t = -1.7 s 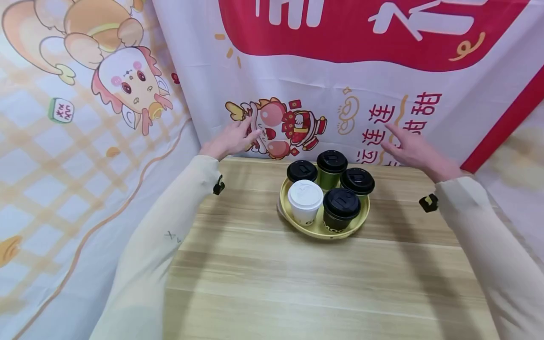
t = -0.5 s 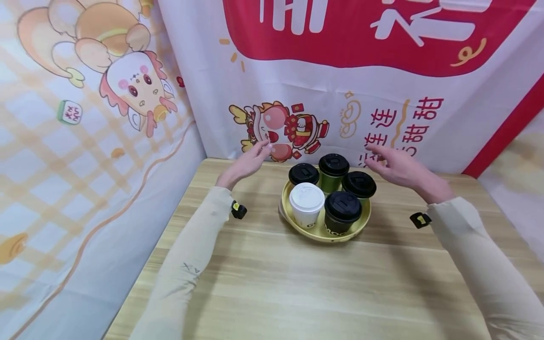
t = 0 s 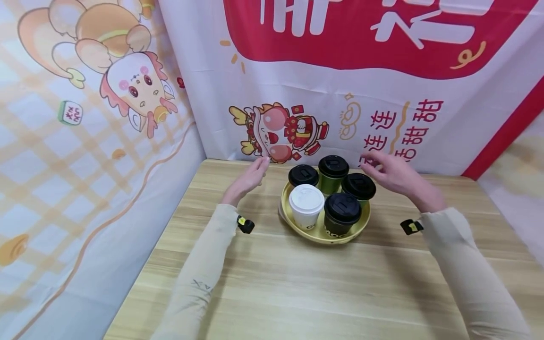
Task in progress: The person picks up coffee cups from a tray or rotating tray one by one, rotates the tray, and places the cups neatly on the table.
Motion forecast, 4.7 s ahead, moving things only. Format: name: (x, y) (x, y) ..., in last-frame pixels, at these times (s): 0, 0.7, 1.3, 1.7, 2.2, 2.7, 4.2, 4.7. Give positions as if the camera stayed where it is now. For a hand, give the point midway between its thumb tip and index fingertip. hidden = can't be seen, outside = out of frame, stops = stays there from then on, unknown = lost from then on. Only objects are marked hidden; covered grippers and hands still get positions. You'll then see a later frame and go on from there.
green paper coffee cup with black lid: (358, 192) (358, 192) (355, 191) (354, 191) (354, 191) (354, 190) (375, 181) (405, 187)
left hand: (265, 159) (271, 176) (277, 183) (279, 186) (281, 190) stops
right hand: (355, 162) (345, 172) (343, 177) (342, 179) (343, 180) (342, 181) (375, 164) (408, 168)

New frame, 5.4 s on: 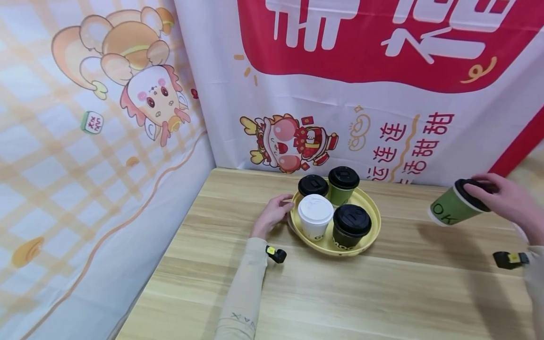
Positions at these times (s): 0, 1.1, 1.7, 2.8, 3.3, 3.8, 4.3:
green paper coffee cup with black lid: (457, 203) (475, 217) (477, 220) (483, 219) stops
right hand: (464, 184) (477, 198) (478, 202) (427, 182) (399, 191) (378, 195) (368, 199)

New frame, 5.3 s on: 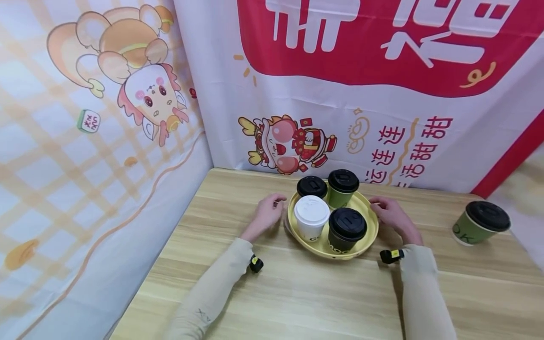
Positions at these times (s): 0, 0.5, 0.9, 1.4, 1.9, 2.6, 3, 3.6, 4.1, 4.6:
left hand: (281, 201) (285, 221) (291, 238) (303, 249) (308, 250) (306, 246) (299, 242) (295, 238) (311, 247) (301, 243)

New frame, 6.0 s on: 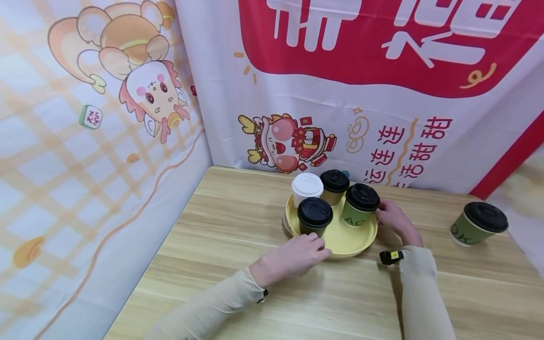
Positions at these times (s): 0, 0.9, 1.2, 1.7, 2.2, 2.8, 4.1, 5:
left hand: (317, 254) (321, 252) (316, 250) (303, 246) (297, 242) (295, 222) (277, 188) (287, 199)

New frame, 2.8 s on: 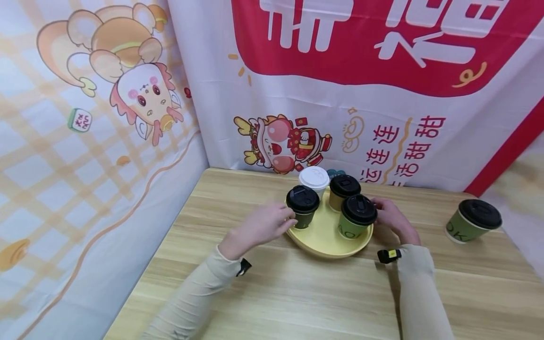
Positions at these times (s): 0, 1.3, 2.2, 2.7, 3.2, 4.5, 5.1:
left hand: (292, 222) (274, 189) (284, 199) stops
right hand: (362, 210) (365, 211) (363, 210) (365, 209) (377, 199) (346, 204) (346, 205)

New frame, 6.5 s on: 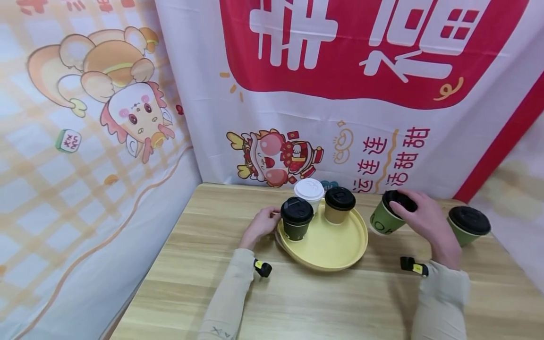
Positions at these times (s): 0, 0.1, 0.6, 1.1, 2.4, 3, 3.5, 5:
green paper coffee cup with black lid: (391, 213) (394, 214) (402, 220) (409, 220) (420, 221) stops
right hand: (390, 196) (391, 196) (399, 202) (406, 205) (405, 190) (374, 196) (363, 204) (353, 217)

